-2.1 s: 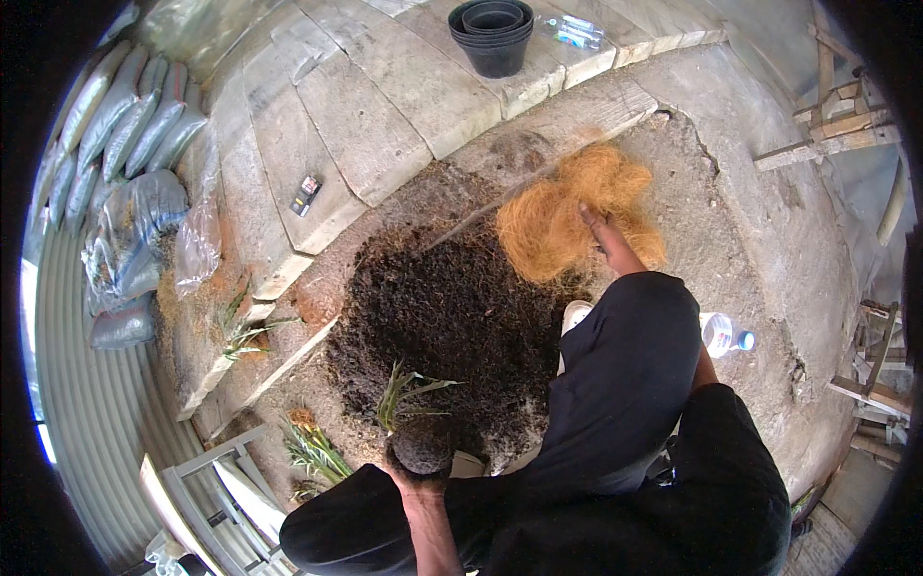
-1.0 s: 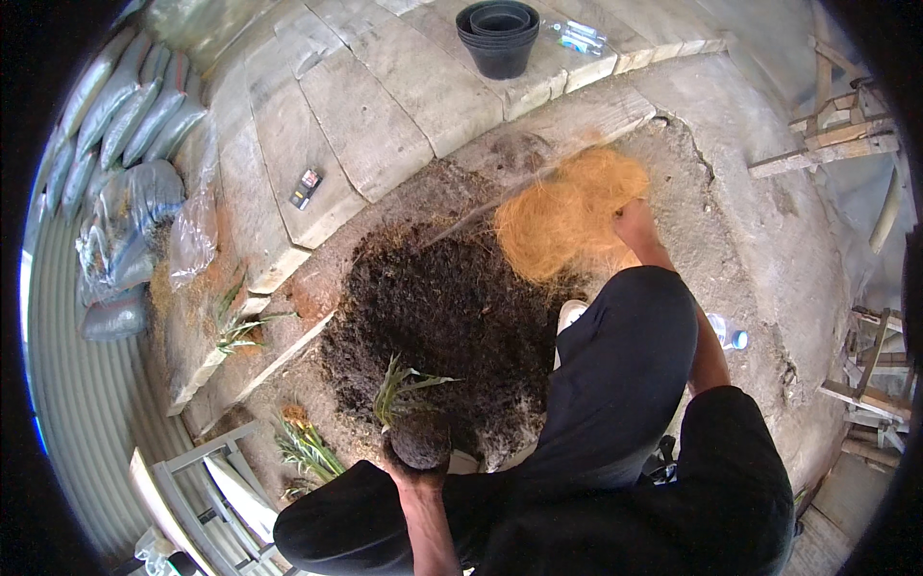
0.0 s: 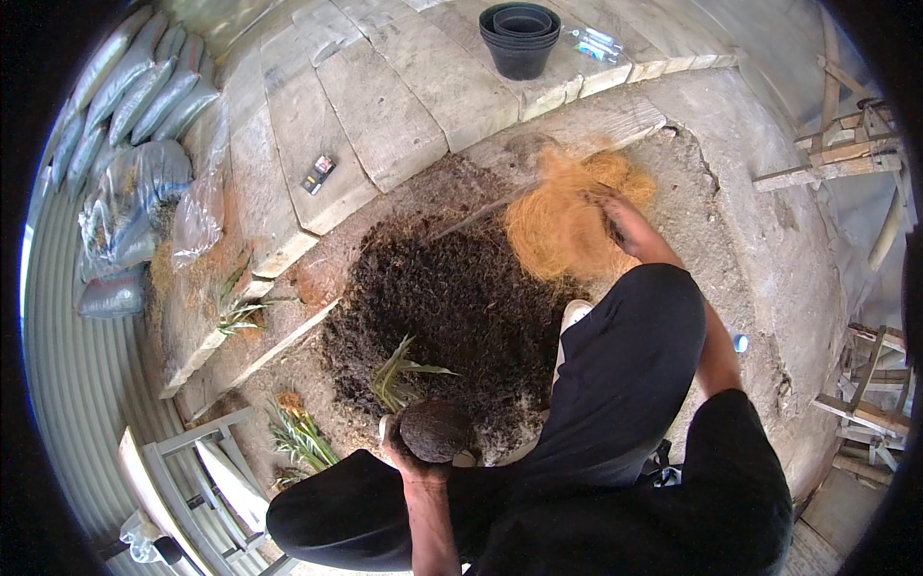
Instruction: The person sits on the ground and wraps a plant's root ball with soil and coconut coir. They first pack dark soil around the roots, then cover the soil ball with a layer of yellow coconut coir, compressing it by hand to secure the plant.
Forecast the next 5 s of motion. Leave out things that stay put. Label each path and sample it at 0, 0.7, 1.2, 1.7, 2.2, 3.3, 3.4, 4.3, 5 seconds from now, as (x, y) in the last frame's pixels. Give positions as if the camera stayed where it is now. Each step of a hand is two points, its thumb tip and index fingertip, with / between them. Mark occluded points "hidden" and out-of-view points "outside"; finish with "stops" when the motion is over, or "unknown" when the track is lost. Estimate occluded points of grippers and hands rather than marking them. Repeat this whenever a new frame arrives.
green plant with soil root ball: (431, 425) (474, 416) (448, 424) (443, 396) (507, 298) (490, 381) (490, 381) (444, 354) (386, 367)
bunch of yellow coconut coir: (574, 209) (453, 284) (527, 202) (631, 109) (641, 105) (530, 118) (554, 98) (416, 287) (382, 387)
left hand: (392, 421)/(417, 400) (424, 395)/(466, 358) (406, 402)/(442, 359) (443, 368)/(460, 340) (474, 286)/(502, 265) (454, 343)/(503, 325) (458, 342)/(508, 325) (390, 340)/(417, 306) (402, 359)/(386, 316)
right hand: (593, 195)/(584, 189) (471, 255)/(467, 195) (570, 121)/(547, 122) (676, 102)/(648, 94) (694, 101)/(666, 90) (573, 80)/(543, 82) (607, 67)/(574, 65) (447, 295)/(438, 230) (472, 465)/(374, 402)

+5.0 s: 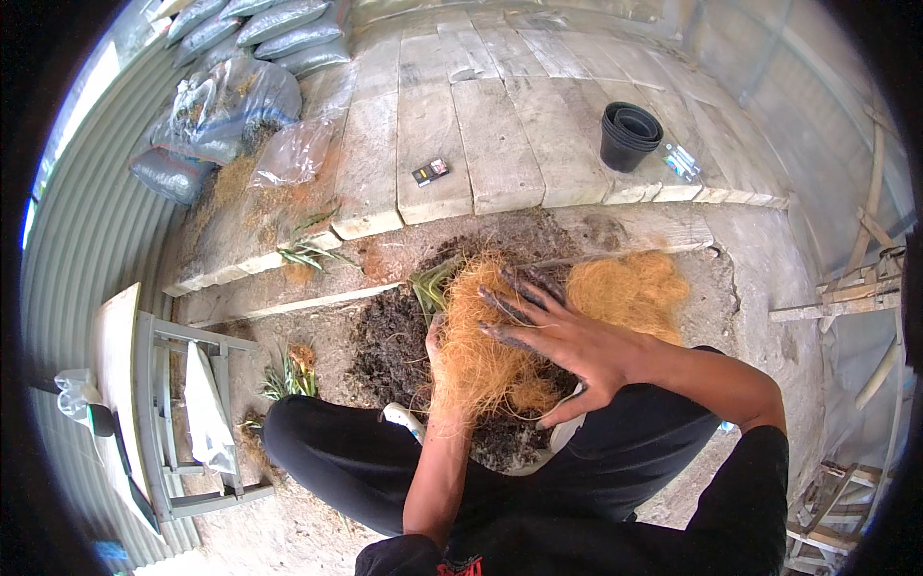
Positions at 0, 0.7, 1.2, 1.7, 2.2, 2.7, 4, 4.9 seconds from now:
green plant with soil root ball: (469, 334) (484, 334) (477, 335) (487, 332) (509, 304) (533, 262) (497, 283) (523, 291)
bunch of yellow coconut coir: (479, 338) (514, 344) (510, 344) (517, 360) (541, 319) (549, 280) (498, 305) (509, 319)
left hand: (492, 329)/(483, 296) (448, 315)/(484, 304) (442, 314)/(469, 302) (452, 311)/(458, 285) (422, 302)/(447, 285) (586, 370)/(555, 326) (451, 306)/(466, 284) (525, 322)/(474, 291)
right hand: (540, 417)/(491, 335) (562, 272)/(562, 230) (552, 290)/(558, 209) (504, 386)/(497, 304) (545, 270)/(519, 292) (580, 242)/(543, 256) (580, 261)/(562, 215) (549, 256)/(516, 274)

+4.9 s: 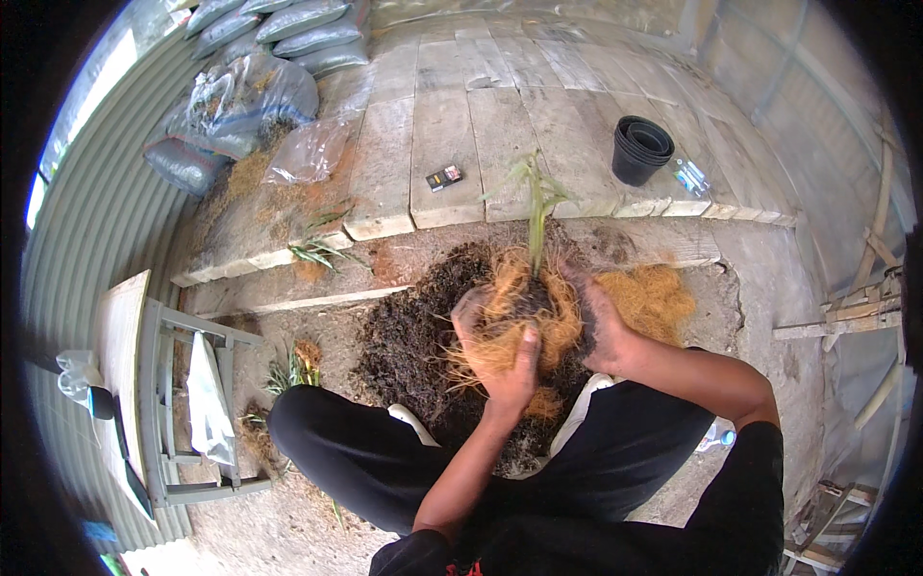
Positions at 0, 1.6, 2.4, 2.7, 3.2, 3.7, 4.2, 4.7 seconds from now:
green plant with soil root ball: (531, 298) (519, 305) (518, 300) (536, 305) (546, 314) (544, 317) stops
bunch of yellow coconut coir: (516, 324) (514, 322) (503, 321) (524, 333) (523, 337) (535, 336) stops
left hand: (532, 328)/(484, 296) (476, 311)/(486, 293) (502, 322)/(477, 294) (547, 333)/(523, 302) (539, 321)/(527, 295) (522, 304)/(502, 280) (519, 308)/(482, 301) (511, 309)/(522, 299)
right hand: (558, 265)/(525, 281) (552, 284)/(536, 252) (514, 328)/(518, 267) (531, 285)/(519, 277) (545, 277)/(533, 279) (545, 282)/(532, 282) (543, 280)/(531, 286) (535, 283)/(527, 285)

